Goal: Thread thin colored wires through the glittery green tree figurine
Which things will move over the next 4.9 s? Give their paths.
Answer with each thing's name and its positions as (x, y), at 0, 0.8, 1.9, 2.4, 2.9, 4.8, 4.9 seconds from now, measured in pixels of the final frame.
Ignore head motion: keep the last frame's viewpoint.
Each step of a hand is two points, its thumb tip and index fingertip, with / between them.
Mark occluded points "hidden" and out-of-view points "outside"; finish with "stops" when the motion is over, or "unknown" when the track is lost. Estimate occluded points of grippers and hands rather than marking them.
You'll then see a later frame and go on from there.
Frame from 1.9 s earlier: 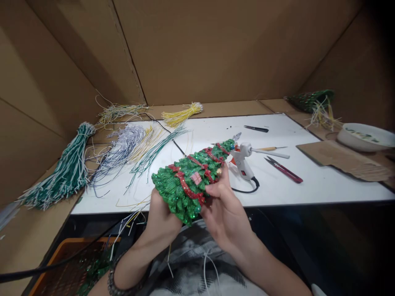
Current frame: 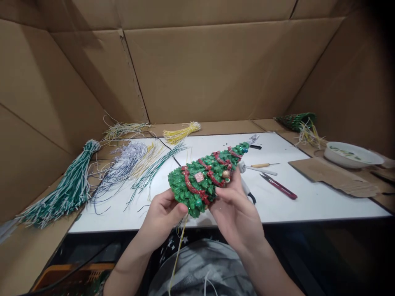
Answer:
glittery green tree figurine: (204, 178) (191, 176) (197, 166) (200, 160) (163, 157) stops
yellow and white wire pair: hidden hidden hidden hidden hidden (188, 204) (220, 224)
left hand: (184, 204)/(195, 190) (179, 188)/(176, 171) (168, 178)/(183, 188) (179, 193)/(191, 184) (127, 176)/(146, 164) (137, 182)/(145, 163) (137, 182)/(147, 164)
right hand: (215, 186)/(228, 150) (201, 205)/(213, 160) (196, 193)/(202, 160) (189, 184)/(205, 159) (172, 188)/(180, 149) (205, 221)/(200, 212) (198, 205)/(189, 199)

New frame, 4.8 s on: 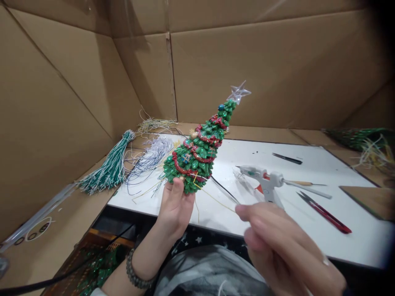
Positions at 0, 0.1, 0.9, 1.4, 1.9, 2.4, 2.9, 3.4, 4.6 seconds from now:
glittery green tree figurine: (199, 152) (199, 152) (205, 156) (211, 160) stops
yellow and white wire pair: (227, 206) (262, 234) (251, 235) (257, 231) (243, 252) (262, 232) (254, 230) (278, 228) hidden
left hand: (176, 174)/(180, 158) (176, 173)/(183, 158) (184, 178)/(188, 158) (192, 183)/(197, 165) (203, 189)/(204, 175) (204, 191)/(204, 180) (205, 191)/(204, 178) (201, 188)/(203, 171) (205, 195)/(204, 179)
right hand: (244, 227)/(246, 217) (233, 209)/(229, 200) (229, 204)/(222, 193) (229, 195)/(228, 186) (223, 200)/(213, 194) (226, 185)/(226, 185) (227, 185)/(237, 184) (234, 181)/(257, 187) unknown

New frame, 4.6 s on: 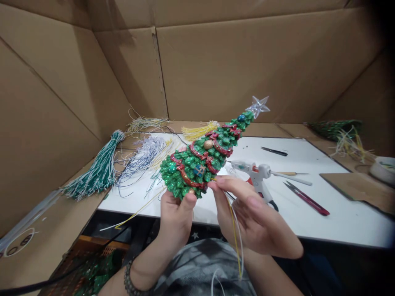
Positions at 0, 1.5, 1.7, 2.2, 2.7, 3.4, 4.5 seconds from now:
glittery green tree figurine: (200, 159) (211, 164) (212, 165) (215, 168) (208, 166) (196, 165) (200, 190)
yellow and white wire pair: hidden (240, 241) (250, 237) (242, 237) (310, 204) hidden hidden
left hand: (196, 191)/(195, 176) (201, 191)/(202, 178) (200, 189)/(204, 178) (201, 182)/(203, 168) (189, 175)/(191, 163) (180, 172)/(185, 162) (187, 174)/(176, 183)

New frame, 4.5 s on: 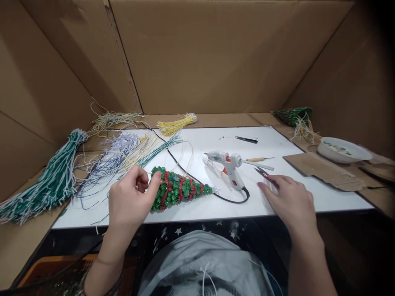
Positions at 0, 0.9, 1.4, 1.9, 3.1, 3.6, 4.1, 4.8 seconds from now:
wooden-handled awl: (257, 160) (258, 158) (258, 196) (205, 182) (187, 180) (184, 171) (184, 170) (190, 171)
left hand: (159, 173)/(147, 185) (162, 173)/(165, 172) (169, 177)/(170, 176) (170, 178)/(171, 176) (169, 177)/(169, 176) (170, 177)/(171, 175) (169, 178)/(168, 178) (169, 178)/(169, 179)
right hand: (264, 180)/(266, 178) (259, 153)/(255, 157) (321, 214)/(245, 203) (250, 181)/(213, 190) (212, 175)/(193, 191) (175, 166)/(186, 184) (205, 155)/(194, 177) (223, 157)/(206, 181)

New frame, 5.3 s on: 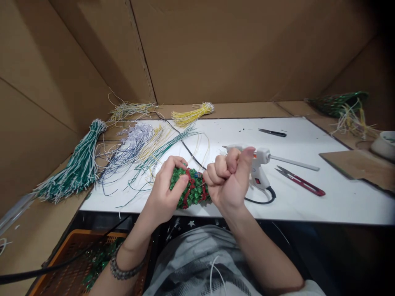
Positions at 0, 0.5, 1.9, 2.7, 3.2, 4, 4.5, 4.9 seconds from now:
wooden-handled awl: (227, 167) (223, 167) (223, 176) (230, 177) (238, 189) (219, 176) (237, 170) (228, 178)
right hand: (256, 143)/(233, 172) (217, 148)/(217, 181) (205, 165)/(209, 191) (219, 165)/(213, 191) (239, 181)/(220, 195) (205, 164)/(209, 186) (243, 156)/(222, 180) (224, 165)/(215, 188)

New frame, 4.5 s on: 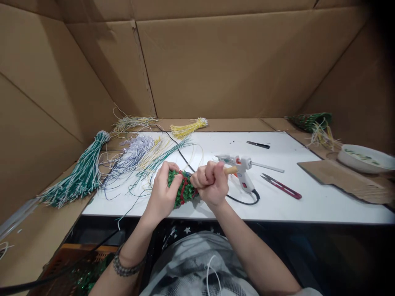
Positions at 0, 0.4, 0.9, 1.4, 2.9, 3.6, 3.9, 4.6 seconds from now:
wooden-handled awl: (222, 173) (216, 180) (215, 173) (208, 173) (212, 188) (212, 225) (211, 183) (204, 170)
left hand: (179, 173)/(178, 173) (179, 173)/(178, 173) (179, 173)/(179, 173) (181, 175)/(181, 176) (183, 177)/(182, 177) (183, 177)/(181, 176) (184, 178)/(181, 177) (185, 182)/(184, 178)
right hand: (225, 161)/(212, 182) (211, 168)/(207, 190) (204, 159)/(197, 179) (192, 163)/(195, 187) (192, 175)/(205, 196) (185, 205)/(199, 211) (189, 177)/(200, 197) (185, 165)/(203, 186)

